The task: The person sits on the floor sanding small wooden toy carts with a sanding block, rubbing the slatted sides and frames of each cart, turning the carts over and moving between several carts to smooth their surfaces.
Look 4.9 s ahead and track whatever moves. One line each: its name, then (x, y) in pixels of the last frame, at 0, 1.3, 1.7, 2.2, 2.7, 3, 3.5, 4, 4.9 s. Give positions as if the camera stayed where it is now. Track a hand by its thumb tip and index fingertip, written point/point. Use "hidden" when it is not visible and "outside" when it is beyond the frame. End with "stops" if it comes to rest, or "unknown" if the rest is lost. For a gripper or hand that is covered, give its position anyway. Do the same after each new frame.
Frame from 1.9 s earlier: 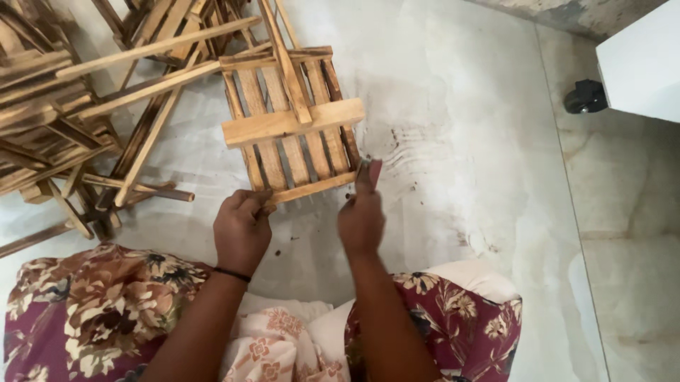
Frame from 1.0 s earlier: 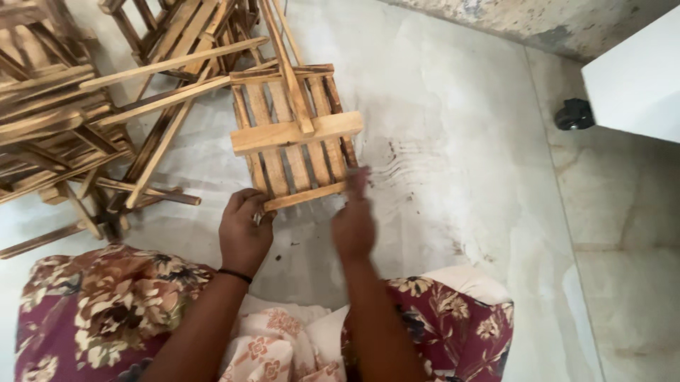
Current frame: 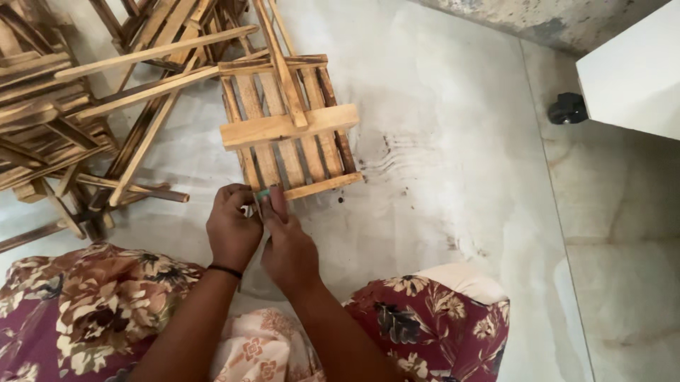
folded red and green sandpaper: (271, 198) (276, 195) (299, 187) (280, 195) (314, 181) (348, 174) (327, 177) (287, 182) (278, 188)
left hand: (266, 201)/(257, 191) (270, 203)/(260, 196) (269, 209)/(261, 198) (263, 208)/(255, 201) (266, 207)/(256, 199) (258, 231)/(248, 196) (263, 232)/(252, 191) (268, 219)/(259, 199) (267, 229)/(265, 201)
right hand: (291, 226)/(278, 184) (289, 232)/(277, 191) (309, 219)/(299, 185) (308, 230)/(300, 189) (334, 214)/(321, 180) (345, 213)/(336, 177) (315, 206)/(317, 197) (307, 207)/(299, 188) (292, 221)/(289, 183)

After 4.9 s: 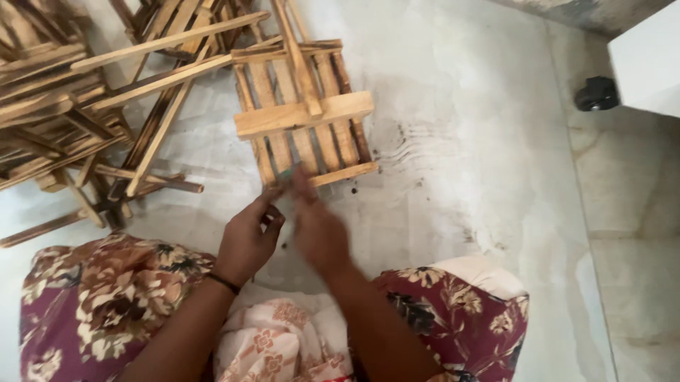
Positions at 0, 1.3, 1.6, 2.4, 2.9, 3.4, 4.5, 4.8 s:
folded red and green sandpaper: (292, 177) (364, 159) (292, 175) (280, 180) (294, 172) (315, 169) (379, 153) (329, 161)
right hand: (306, 210)/(303, 172) (344, 180)/(341, 170) (313, 200)/(307, 182) (290, 212)/(283, 198) (307, 203)/(300, 177) (313, 192)/(310, 179) (358, 169)/(357, 160) (321, 185)/(331, 166)

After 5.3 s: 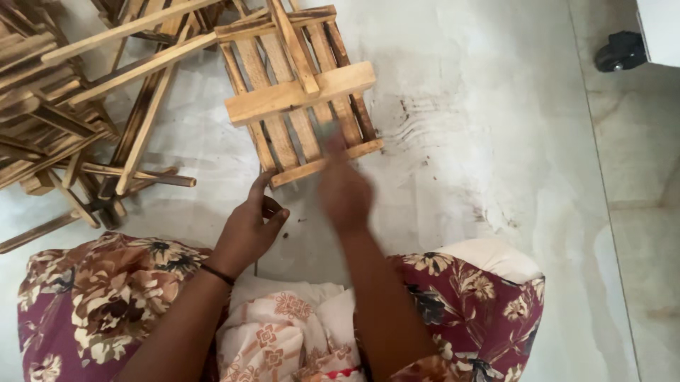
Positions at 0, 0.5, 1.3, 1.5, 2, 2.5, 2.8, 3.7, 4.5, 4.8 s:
folded red and green sandpaper: (331, 136) (359, 128) (289, 153) (388, 123) (354, 130) (455, 114) (439, 98) (432, 98) (437, 96) (430, 96)
slatted wooden toy cart: (300, 95) (298, 97) (301, 95) (303, 95) (304, 91) (291, 92) (275, 94) (254, 96) (126, 57) (213, 95)
left hand: (283, 215)/(269, 172) (278, 207)/(268, 174) (287, 207)/(274, 169) (288, 207)/(274, 168) (286, 205)/(273, 166) (264, 189)/(246, 152) (293, 167)/(281, 112) (297, 169)/(320, 133) (95, 89)/(105, 86) (208, 148)/(188, 129)
right hand: (333, 163)/(336, 127) (349, 157)/(350, 129) (320, 176)/(318, 144) (364, 141)/(361, 136) (348, 159)/(349, 141) (429, 135)/(443, 113) (412, 121)/(428, 98) (403, 125)/(417, 96) (408, 122)/(419, 100) (401, 123)/(414, 96)

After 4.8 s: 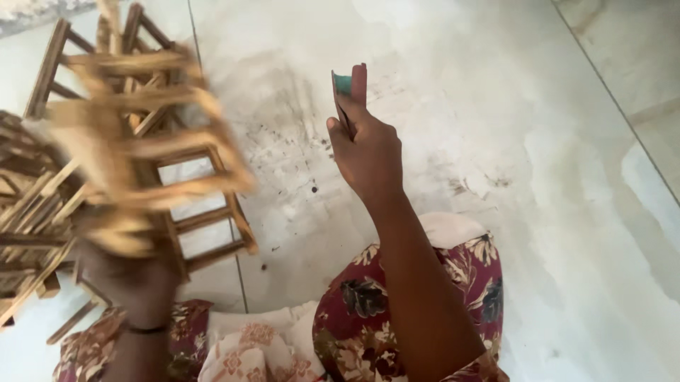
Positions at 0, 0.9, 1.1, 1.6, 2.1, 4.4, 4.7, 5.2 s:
folded red and green sandpaper: (350, 87) (344, 91) (343, 91) (341, 89) (471, 58) (362, 64) (374, 55) (408, 30)
slatted wooden toy cart: (143, 170) (78, 210) (70, 228) (40, 226) (270, 145) (415, 118) (428, 108) (455, 88)
slatted wooden toy cart: (27, 228) (27, 228) (27, 228) (27, 228) (27, 228) hidden (21, 188) (169, 179)
left hand: (163, 212)/(128, 206) (57, 265)/(38, 257) (55, 292)/(29, 284) (23, 336)/outside (231, 195)/(221, 161) unknown
right hand: (331, 124)/(338, 94) (329, 129)/(334, 97) (327, 131)/(332, 101) (326, 130)/(332, 99) (435, 87)/(454, 54) (374, 106)/(356, 79) (388, 93)/(371, 71) (413, 68)/(409, 52)

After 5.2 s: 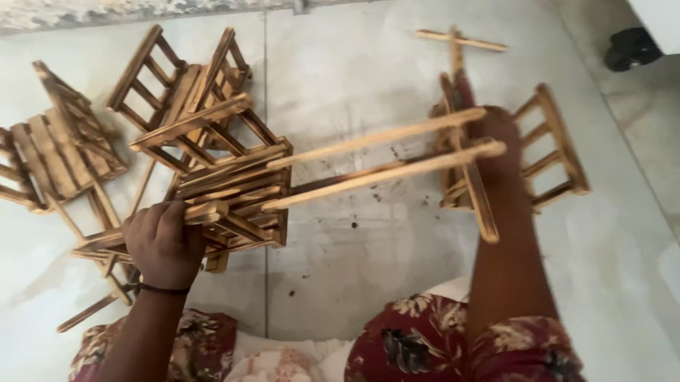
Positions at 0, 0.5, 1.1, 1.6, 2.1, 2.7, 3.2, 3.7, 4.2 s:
folded red and green sandpaper: (463, 93) (489, 124) (367, 197) (384, 198) (334, 197) (278, 239) (297, 223) (346, 186) (316, 207)
slatted wooden toy cart: (218, 191) (244, 203) (249, 204) (216, 209) (244, 202) (260, 205) (260, 204) (255, 198) (260, 202)
left hand: (187, 220)/(184, 202) (249, 231)/(250, 218) (210, 246)/(192, 223) (166, 240)/(160, 240) (258, 264)/(247, 254) (282, 270)/(273, 260) (291, 267)/(282, 263) (287, 255)/(273, 245) (293, 255)/(273, 251)
right hand: (462, 128)/(460, 113) (508, 163)/(486, 132) (346, 234)/(356, 201) (349, 228)/(376, 198) (333, 239)/(328, 209) (319, 256)/(293, 224) (335, 248)/(307, 213) (349, 234)/(319, 197) (345, 241)/(318, 206)

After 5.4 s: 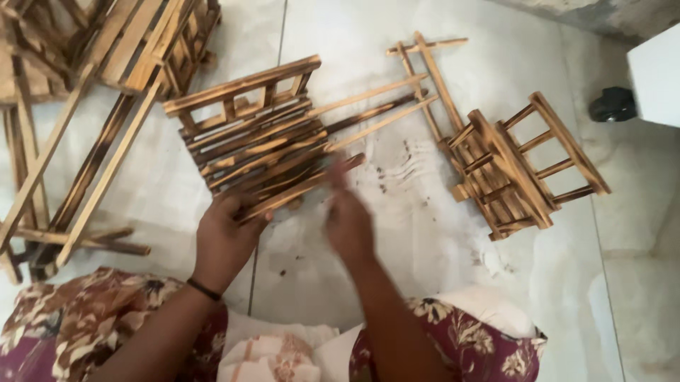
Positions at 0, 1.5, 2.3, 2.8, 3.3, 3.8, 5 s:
folded red and green sandpaper: (335, 170) (332, 144) (286, 175) (258, 182) (258, 178) (315, 150) (265, 167)
slatted wooden toy cart: (258, 146) (265, 126) (254, 131) (258, 134) stops
left hand: (270, 213)/(256, 201) (263, 188)/(256, 177) (255, 202)/(250, 186) (258, 209)/(254, 192) (261, 205)/(255, 190) (250, 204)/(239, 189) (249, 203)/(233, 192)
right hand: (331, 210)/(323, 170) (328, 194)/(309, 150) (299, 216)/(285, 180) (308, 206)/(282, 170) (301, 205)/(281, 160) (317, 197)/(304, 159) (293, 202)/(283, 173)

